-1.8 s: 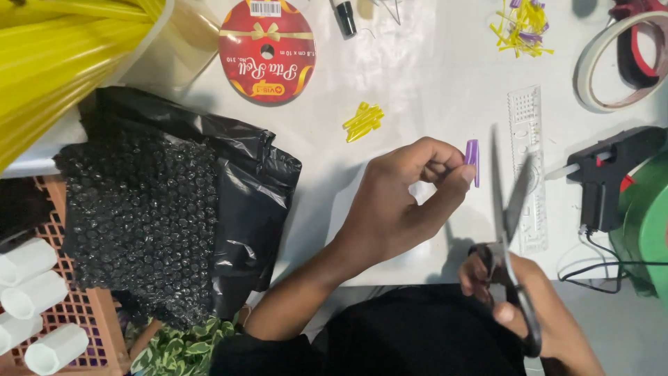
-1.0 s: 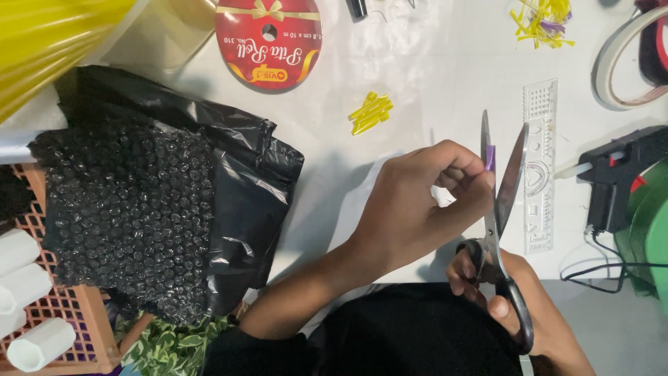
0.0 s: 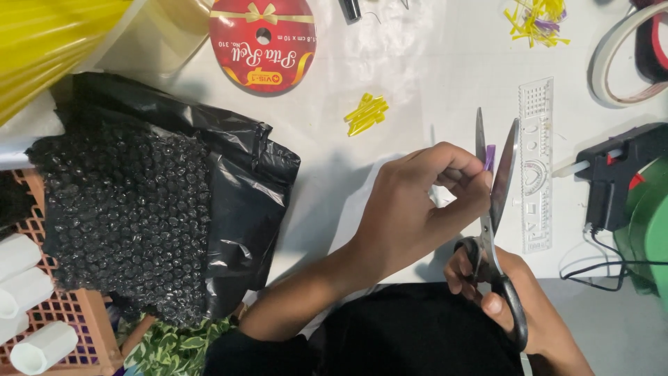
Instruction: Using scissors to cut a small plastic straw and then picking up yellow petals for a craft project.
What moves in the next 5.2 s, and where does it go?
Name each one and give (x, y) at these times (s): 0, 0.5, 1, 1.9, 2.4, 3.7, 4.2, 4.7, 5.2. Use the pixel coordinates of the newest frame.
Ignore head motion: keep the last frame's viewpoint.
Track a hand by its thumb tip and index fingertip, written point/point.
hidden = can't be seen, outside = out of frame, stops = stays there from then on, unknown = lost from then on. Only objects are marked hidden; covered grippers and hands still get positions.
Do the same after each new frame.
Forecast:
small purple straw piece: (490, 160) (487, 161) (490, 162) (493, 164) (493, 166) (486, 184) (486, 184) (484, 184) (488, 193)
left hand: (486, 185)/(479, 187) (484, 185)/(476, 187) (484, 184)/(477, 189) (487, 185)/(477, 189) (486, 189)/(481, 193) (479, 176)/(469, 193) (479, 179)/(468, 192) (478, 179)/(465, 193) (483, 186)/(472, 201)
right hand: (489, 295)/(465, 282) (493, 296)/(464, 282) (491, 293)/(464, 282) (488, 287)/(468, 287) (487, 286)/(478, 288) (487, 294)/(480, 295) stops

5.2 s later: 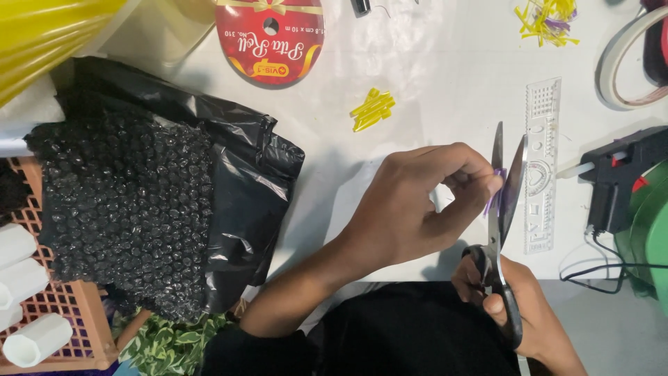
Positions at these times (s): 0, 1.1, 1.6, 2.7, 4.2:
small purple straw piece: (498, 191) (504, 188) (499, 177) (495, 168) (496, 171)

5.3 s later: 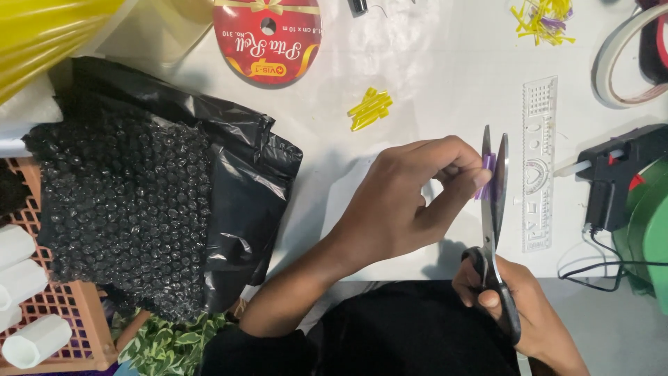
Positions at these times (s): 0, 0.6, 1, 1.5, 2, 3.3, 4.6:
small purple straw piece: (487, 178) (488, 178) (493, 179) (491, 186) (497, 190) (491, 190) (493, 187)
left hand: (482, 178)/(470, 192) (482, 177)/(473, 191) (486, 176)/(480, 192) (478, 183)/(481, 199) (480, 190)/(485, 202) (490, 177)/(477, 197) (491, 174)/(481, 190)
right hand: (486, 290)/(487, 298) (484, 289)/(486, 296) (489, 290)/(486, 295) (490, 296)/(474, 295) (491, 294)/(472, 294) (491, 296)/(468, 292) (497, 306)/(466, 296)

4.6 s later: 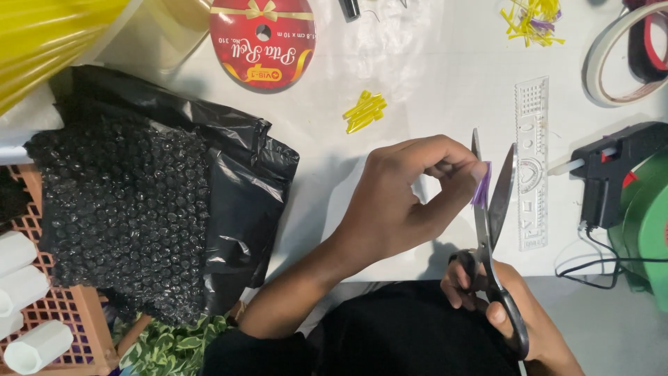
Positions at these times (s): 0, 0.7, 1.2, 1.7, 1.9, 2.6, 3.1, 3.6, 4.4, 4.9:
right hand: (492, 303)/(463, 295) (492, 305)/(462, 294) (492, 303)/(463, 294) (491, 301)/(466, 296) (490, 301)/(463, 296) (488, 297)/(467, 295) (483, 292)/(468, 298) stops

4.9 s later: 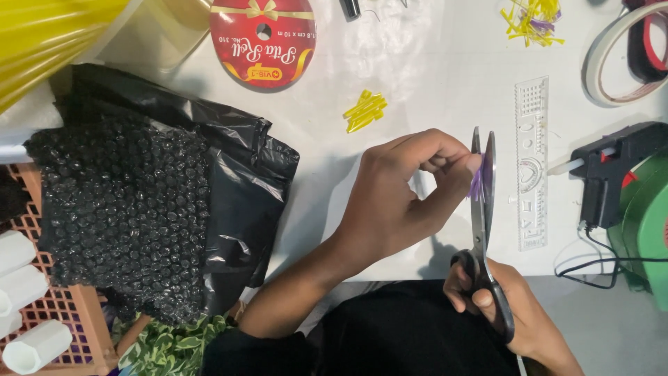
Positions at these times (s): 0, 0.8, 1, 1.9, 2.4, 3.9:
black-handled scissors: (479, 245) (485, 251) (488, 249) (627, 237) (632, 215) (544, 82)
small purple straw piece: (477, 178) (480, 171) (485, 171) (498, 192) (503, 199) (406, 124)
left hand: (475, 163)/(464, 181) (473, 156)/(463, 176) (479, 160)/(469, 180) (491, 185)/(487, 190) (495, 180)/(491, 191) (384, 106)/(374, 115)
right hand: (479, 291)/(474, 297) (496, 307)/(463, 296) (496, 305)/(462, 293) (508, 228)/(549, 231) (514, 212)/(553, 207) (545, 128)/(580, 107)

